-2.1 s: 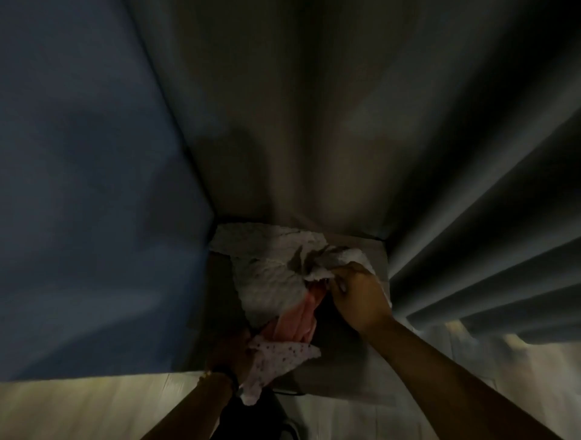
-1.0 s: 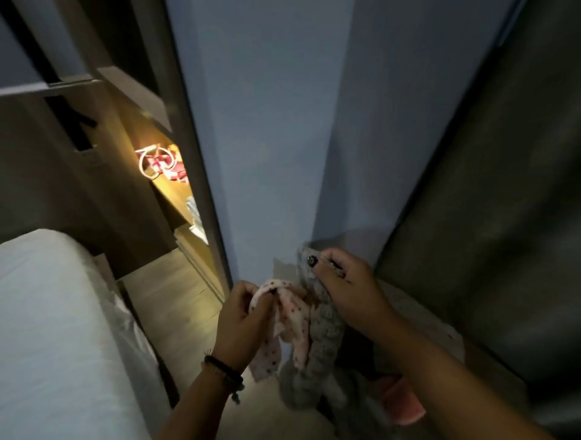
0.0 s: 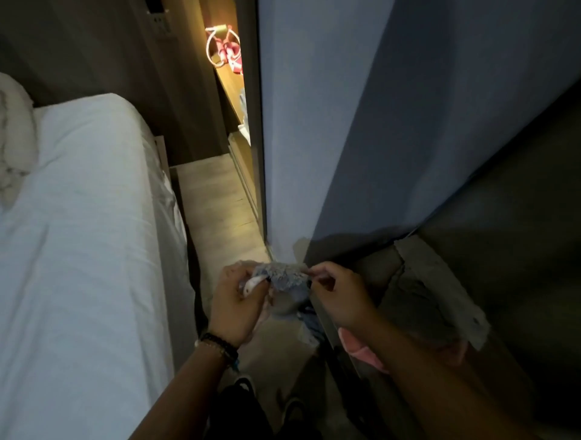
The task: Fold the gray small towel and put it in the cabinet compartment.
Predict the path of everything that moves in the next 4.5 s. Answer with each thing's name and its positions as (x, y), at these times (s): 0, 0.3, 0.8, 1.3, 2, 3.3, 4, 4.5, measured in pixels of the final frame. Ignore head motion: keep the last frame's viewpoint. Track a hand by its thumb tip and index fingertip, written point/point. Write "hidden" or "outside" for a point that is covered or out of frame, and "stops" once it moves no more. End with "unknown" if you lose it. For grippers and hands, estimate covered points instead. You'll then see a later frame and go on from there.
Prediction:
pink dotted cloth: (256, 289) (241, 301) (245, 326) (247, 322) (250, 318) (154, 244) (141, 101) (137, 59)
small gray textured towel: (283, 279) (258, 301) (257, 320) (257, 316) (260, 311) (167, 201) (175, 93) (160, 26)
left hand: (264, 277)/(266, 278) (249, 294)/(246, 293) (250, 323)/(250, 320) (251, 318)/(252, 319) (254, 315)/(254, 314) (124, 200)/(113, 202) (92, 62)/(98, 72) (102, 22)/(111, 33)
right hand: (313, 280)/(305, 275) (301, 313)/(295, 310) (284, 352)/(288, 340) (284, 347)/(293, 336) (291, 345)/(300, 328) (185, 220)/(185, 210) (182, 56)/(190, 65) (172, 4)/(177, 8)

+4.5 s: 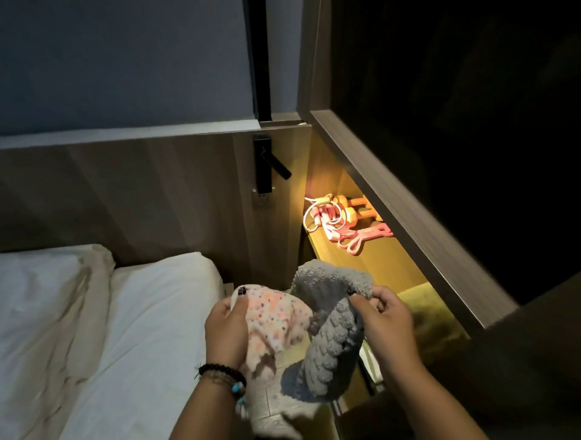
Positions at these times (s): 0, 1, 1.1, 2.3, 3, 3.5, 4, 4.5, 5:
pink dotted cloth: (271, 323) (340, 244) (349, 243) (325, 251) stops
small gray textured towel: (329, 322) (338, 252) (336, 256) (265, 278) (274, 281) (259, 282) (263, 287) (262, 286) (265, 258)
small gray textured towel: hidden hidden hidden (261, 313) (258, 327) (244, 306) (242, 307) (250, 315) (248, 302)
left hand: (241, 292)/(246, 295) (334, 230)/(335, 230) (342, 229)/(343, 224) (284, 254)/(284, 255) (287, 254)/(286, 249) (267, 275)/(266, 262) (264, 285)/(262, 283) (270, 271)/(269, 273) (276, 237)/(285, 240)
right hand: (349, 294)/(352, 297) (346, 254)/(352, 252) (342, 260)/(346, 260) (281, 284)/(290, 291) (296, 310)/(286, 321) (270, 284)/(265, 286) (269, 292)/(267, 287) (285, 302)/(289, 288) (270, 277)/(270, 270)

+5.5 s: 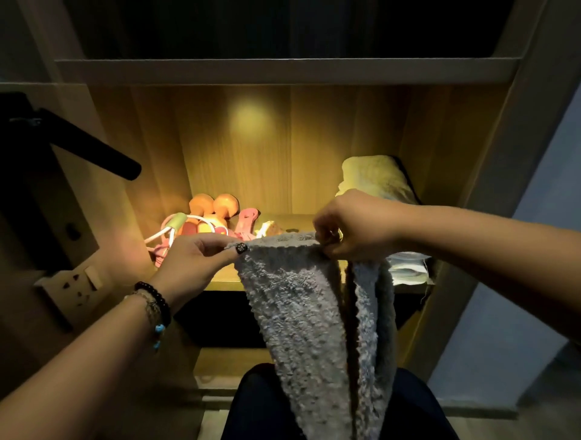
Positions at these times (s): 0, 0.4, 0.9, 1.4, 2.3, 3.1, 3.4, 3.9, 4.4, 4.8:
small gray textured towel: (300, 327) (273, 262) (273, 378) (269, 410) (269, 409) (268, 406) (269, 405) (269, 403) (266, 404) (269, 400)
small gray textured towel: (372, 345) (337, 305) (327, 416) outside outside outside outside outside outside outside
left hand: (241, 248)/(247, 243) (240, 234)/(240, 223) (235, 394)/(238, 390) (238, 439)/(237, 427) outside/(259, 434) (244, 425)/(239, 424) (238, 436)/(255, 431) outside/(256, 418) (255, 413)/(238, 417) (263, 431)/(263, 412)
right hand: (321, 252)/(327, 247) (313, 227)/(312, 226) (322, 387)/(320, 386) outside/(331, 437) outside/(285, 432) (291, 417)/(296, 424) (299, 439)/(286, 429) (296, 433)/(287, 417) (292, 419)/(286, 410) (290, 439)/(282, 404)

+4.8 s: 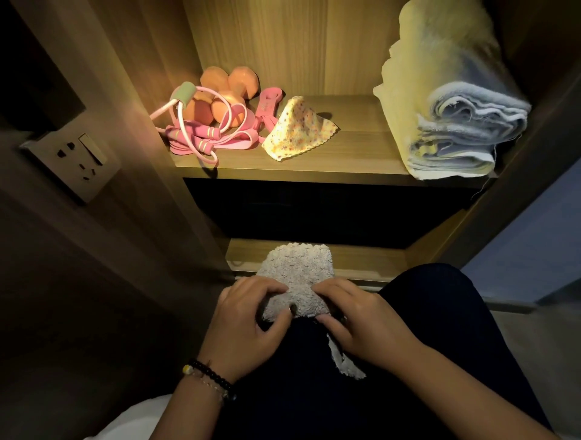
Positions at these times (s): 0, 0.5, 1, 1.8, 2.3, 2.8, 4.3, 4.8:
pink dotted cloth: (297, 130) (297, 130) (297, 130) (297, 130) (297, 130) (297, 130) (297, 130) (287, 121)
small gray textured towel: (296, 281) (299, 295) (300, 283) (284, 267) (299, 240) (343, 129) (355, 83) (354, 82)
small gray textured towel: (345, 361) (351, 362) (346, 340) (340, 340) (341, 320) (374, 219) (345, 173) (343, 173)
left hand: (290, 307)/(289, 291) (294, 302)/(292, 300) (297, 307)/(295, 284) (269, 283)/(267, 277) (288, 236)/(307, 237) (322, 130)/(334, 119) (353, 112)/(351, 85) (323, 110)/(312, 75)
right hand: (316, 315)/(308, 285) (317, 334)/(310, 285) (313, 292)/(308, 276) (314, 284)/(308, 263) (313, 273)/(308, 256) (360, 163)/(336, 182) (369, 119)/(367, 110) (360, 123)/(361, 91)

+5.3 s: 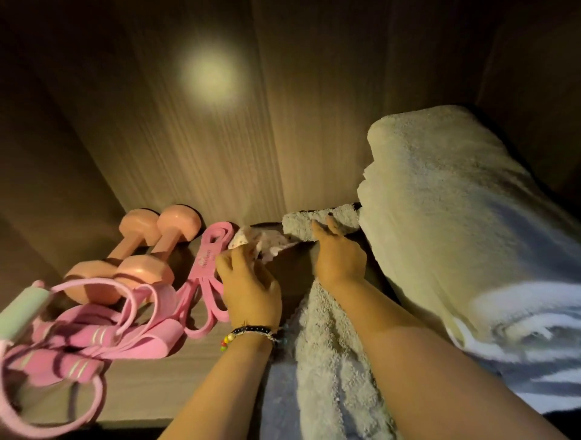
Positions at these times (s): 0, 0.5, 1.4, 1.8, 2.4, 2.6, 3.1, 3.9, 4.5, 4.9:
pink dotted cloth: (258, 243) (226, 249) (205, 266) stops
small gray textured towel: (327, 377) (324, 371) outside hidden outside outside hidden hidden hidden hidden
left hand: (256, 268)/(249, 246) (246, 272)/(212, 229) outside unknown
right hand: (333, 249)/(316, 215) (330, 241)/(337, 195) (451, 298)/(421, 248) unknown

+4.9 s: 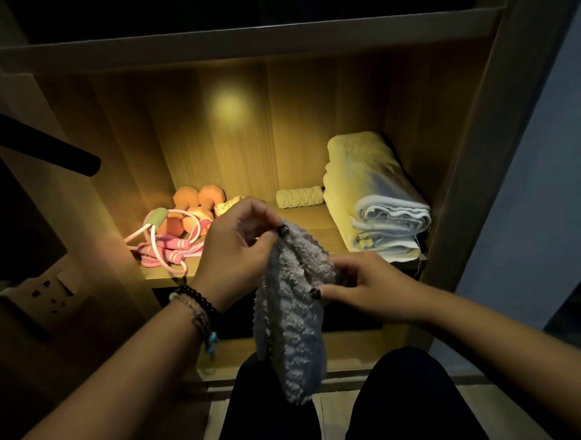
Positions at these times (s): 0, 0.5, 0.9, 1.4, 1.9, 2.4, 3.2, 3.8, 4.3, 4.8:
small gray textured towel: (292, 308) (277, 289) (272, 292) (266, 288) (263, 387) (268, 393) (270, 372) (265, 370) (266, 373) (268, 369)
left hand: (277, 235)/(281, 223) (234, 231)/(232, 222) (227, 226)/(229, 218) (222, 281)/(223, 259) (221, 423)/(224, 411) (238, 423)/(230, 418) (250, 396)/(246, 394) (257, 415)/(256, 392) (254, 400)/(258, 401) (257, 374)/(244, 380)
right hand: (313, 289)/(307, 283) (301, 243)/(299, 240) (292, 229)/(298, 227) (304, 270)/(293, 252) (305, 417)/(300, 410) (304, 414)/(298, 404) (295, 387)/(292, 387) (292, 415)/(279, 385) (294, 400)/(285, 392) (286, 379)/(291, 366)

